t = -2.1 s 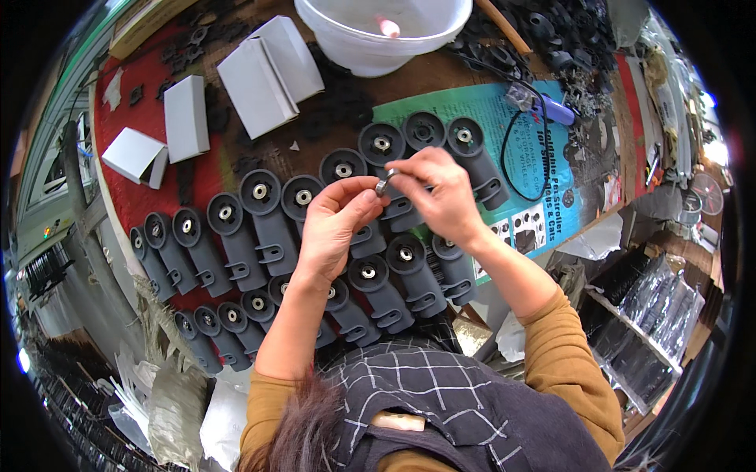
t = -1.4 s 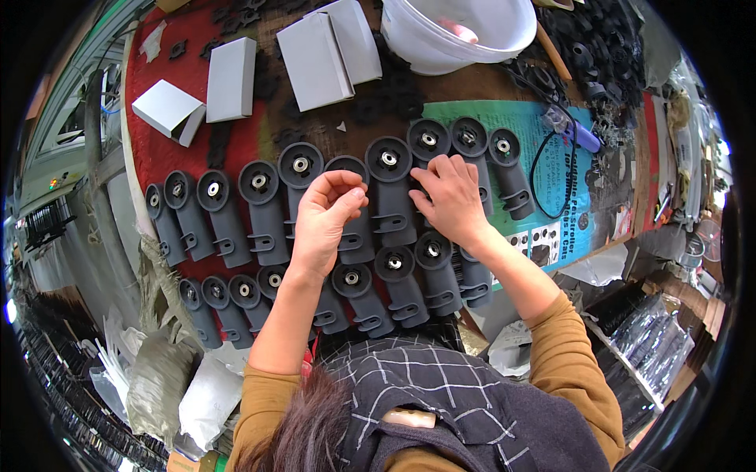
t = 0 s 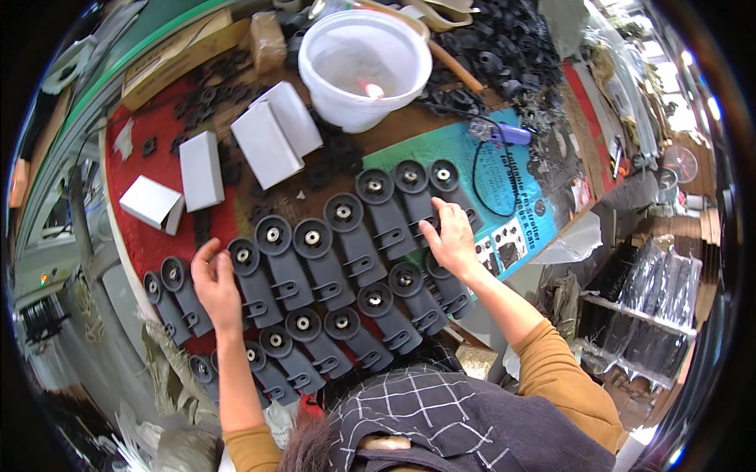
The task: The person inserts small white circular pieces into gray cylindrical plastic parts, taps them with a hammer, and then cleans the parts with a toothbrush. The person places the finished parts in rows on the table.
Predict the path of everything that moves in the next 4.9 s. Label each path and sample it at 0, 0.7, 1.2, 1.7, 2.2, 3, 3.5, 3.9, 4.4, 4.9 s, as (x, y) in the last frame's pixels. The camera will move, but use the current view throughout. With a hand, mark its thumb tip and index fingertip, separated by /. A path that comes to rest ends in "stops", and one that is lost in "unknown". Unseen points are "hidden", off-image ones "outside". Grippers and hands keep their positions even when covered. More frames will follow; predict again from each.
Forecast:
wooden-handled hammer: (431, 45) (443, 26) (554, 191) (482, 182) (495, 181) (452, 189) (459, 176) (454, 180) (430, 189) (435, 187)
gray plastic wheel housing: (385, 212) (385, 212) (385, 212) (385, 212) (385, 212) (385, 212) (385, 212) (385, 212) (379, 204) (399, 198)
gray plastic wheel housing: (416, 196) (416, 196) (416, 196) (416, 196) (416, 196) (419, 198) (429, 205) (440, 221) stops
left hand: (221, 254)/(216, 242) (412, 288)/(404, 273) (472, 271)/(464, 239) (457, 221)/(454, 192) (458, 216)/(458, 193) (419, 226)/(415, 197) (421, 223)/(420, 194) (426, 246)/(414, 198) (397, 238)/(393, 210) (398, 245)/(392, 215)
right hand: (424, 224)/(437, 200) (448, 44)/(447, 46) (529, 143)/(522, 148) (465, 185)/(475, 178) (472, 176)/(481, 174) (431, 184)/(444, 176) (436, 170)/(448, 165) (429, 173)/(441, 166) (406, 185)/(417, 174) (411, 182)/(422, 173)

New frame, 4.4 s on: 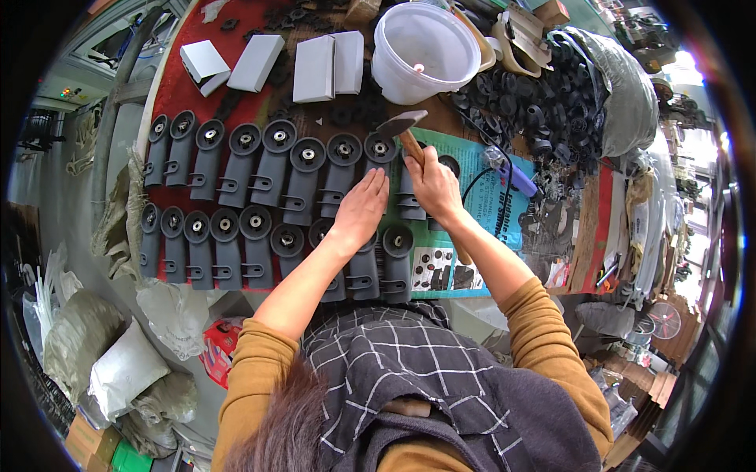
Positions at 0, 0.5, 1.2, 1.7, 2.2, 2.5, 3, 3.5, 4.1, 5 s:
wooden-handled hammer: (423, 166) (428, 161) (380, 157) (338, 158) (332, 136) (320, 139) (334, 134) (275, 135) (235, 126) (233, 126)
gray plastic wheel housing: (273, 163) (273, 163) (273, 163) (273, 163) (276, 153) (276, 154) (288, 156) (279, 172) stops
gray plastic wheel housing: (339, 173) (339, 173) (347, 163) (350, 198) stops
gray plastic wheel housing: (377, 162) (400, 163) stops
left hand: (375, 203)/(385, 177) (372, 206)/(382, 176) (345, 202)/(355, 175) (298, 212)/(309, 180) (275, 194)/(281, 163) (282, 195)/(287, 167) (288, 193)/(299, 164) (258, 199)/(244, 160) (227, 175)/(211, 151) (225, 179)/(214, 156)
right hand: (407, 161)/(421, 160) (412, 157)/(425, 158) (373, 159)/(390, 156) (331, 166)/(348, 159) (318, 138)/(337, 136) (313, 145)/(331, 141) (321, 140)/(340, 135) (269, 142)/(288, 134) (230, 135)/(250, 125) (228, 135)/(249, 125)

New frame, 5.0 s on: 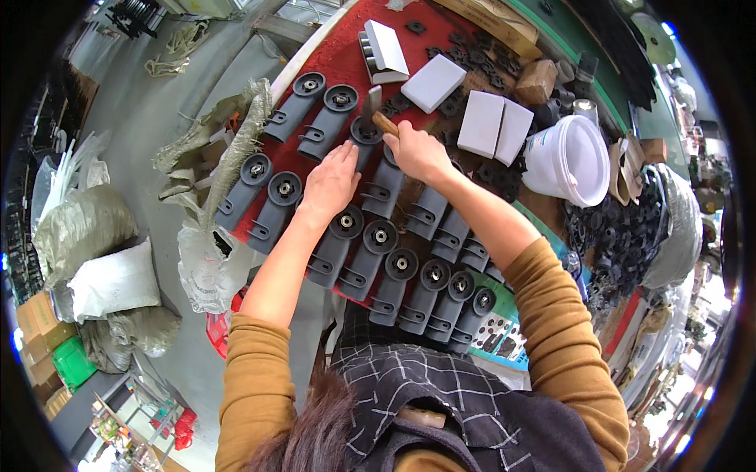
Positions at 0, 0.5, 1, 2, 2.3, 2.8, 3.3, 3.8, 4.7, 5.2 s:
wooden-handled hammer: (391, 130) (389, 127) (374, 105) (299, 168) (281, 181) (321, 203) (348, 236) (311, 207) (406, 272) (425, 284)
gray plastic wheel housing: (334, 245) (334, 245) (334, 245) (334, 245) (334, 245) (334, 245) (334, 245) (334, 245) (345, 233) (341, 242)
left hand: (354, 173)/(355, 145) (333, 164)/(349, 136) (324, 146)/(343, 125) (244, 231)/(253, 200) (244, 225)/(253, 199) (274, 255)/(287, 221) (296, 273)/(314, 243) (271, 247)/(287, 220) (336, 284)/(358, 257) (352, 299)/(379, 267)
right hand: (385, 136)/(405, 137) (382, 131)/(400, 134) (365, 108)/(385, 114) (290, 174)/(310, 171) (276, 187)/(294, 184) (311, 210)/(330, 210) (339, 240)/(356, 241) (303, 215)/(323, 216) (396, 268)/(409, 277) (418, 280)/(430, 288)

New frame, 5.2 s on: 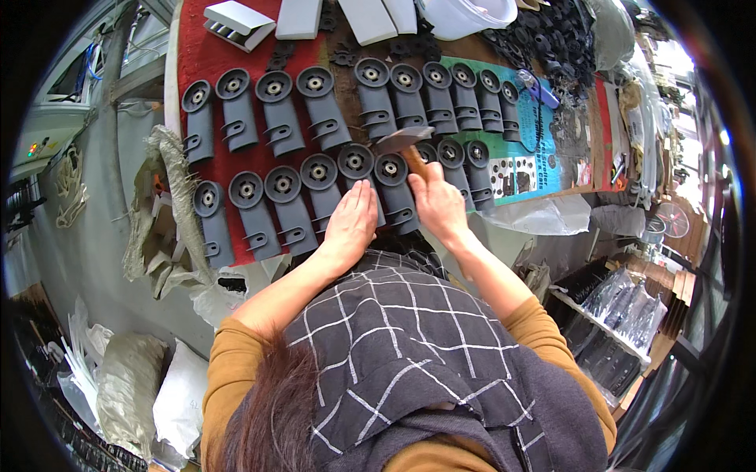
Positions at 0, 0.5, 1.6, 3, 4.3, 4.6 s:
wooden-handled hammer: (421, 173) (415, 183) (464, 182) (510, 174) (524, 75) (524, 75)
gray plastic wheel housing: (358, 175) (374, 176) stops
gray plastic wheel housing: (396, 192) (392, 178) (405, 180) stops
gray plastic wheel housing: (424, 158) (424, 158) (427, 170) (436, 175) stops
left hand: (370, 234)/(371, 189) (399, 227)/(406, 204) (423, 220)/(433, 191) (468, 220)/(482, 188) (236, 174)/(221, 151) (201, 154)/(180, 133)
right hand: (413, 174)/(426, 174) (412, 190)/(427, 188) (456, 182)/(467, 186) (504, 172)/(509, 177) (436, 86)/(439, 69) (233, 153)/(220, 125)

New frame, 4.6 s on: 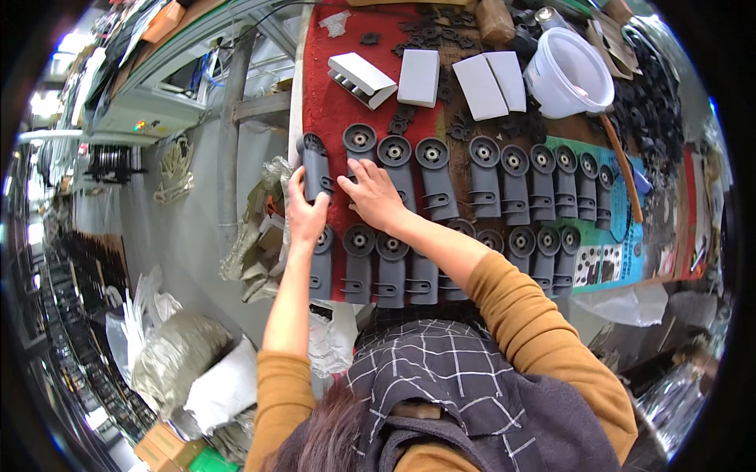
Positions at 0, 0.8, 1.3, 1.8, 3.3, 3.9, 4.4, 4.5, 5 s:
gray plastic wheel housing: (360, 157) (358, 185) stops
left hand: (319, 195)/(301, 170) (375, 213)/(372, 156) (400, 224)/(409, 162) (466, 225)/(479, 165) (534, 223)/(568, 184) (533, 221)/(564, 187) (547, 220)/(569, 182) (549, 220)/(570, 183) (456, 236)/(452, 205)
right hand: (349, 202)/(341, 175) (412, 199)/(417, 177) (441, 198)/(449, 176) (484, 202)/(495, 177) (561, 204)/(572, 184) (577, 206)/(593, 188) (596, 220)/(608, 202) (596, 220)/(597, 207) (579, 236)/(586, 224)

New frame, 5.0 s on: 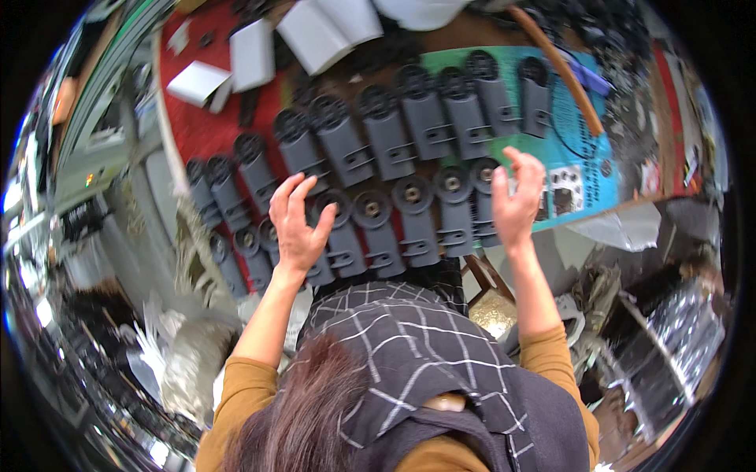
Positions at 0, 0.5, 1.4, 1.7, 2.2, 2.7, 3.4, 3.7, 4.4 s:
gray plastic wheel housing: (273, 242) (273, 242) (269, 269) (275, 247) (273, 263) stops
gray plastic wheel housing: (315, 262) (315, 262) (315, 262) (309, 234) (314, 247) (313, 242) stops
gray plastic wheel housing: (378, 232) (378, 232) (378, 232) (378, 232) (378, 232) (378, 232) (386, 223) (379, 210) (376, 204)
left hand: (330, 209)/(311, 180) (267, 287)/(241, 264) (302, 290)/(258, 256) (305, 269)/(291, 237) (323, 279)/(300, 229) (338, 278)/(318, 227) (390, 268)/(402, 221) (389, 261)/(400, 211) (426, 260)/(439, 211)
right hand: (499, 171)/(507, 152) (282, 289)/(253, 275) (296, 280)/(298, 258) (325, 270)/(308, 249) (334, 266)/(334, 238) (363, 259)/(353, 235) (405, 259)/(408, 233) (427, 245)/(429, 219) (462, 237)/(473, 208)

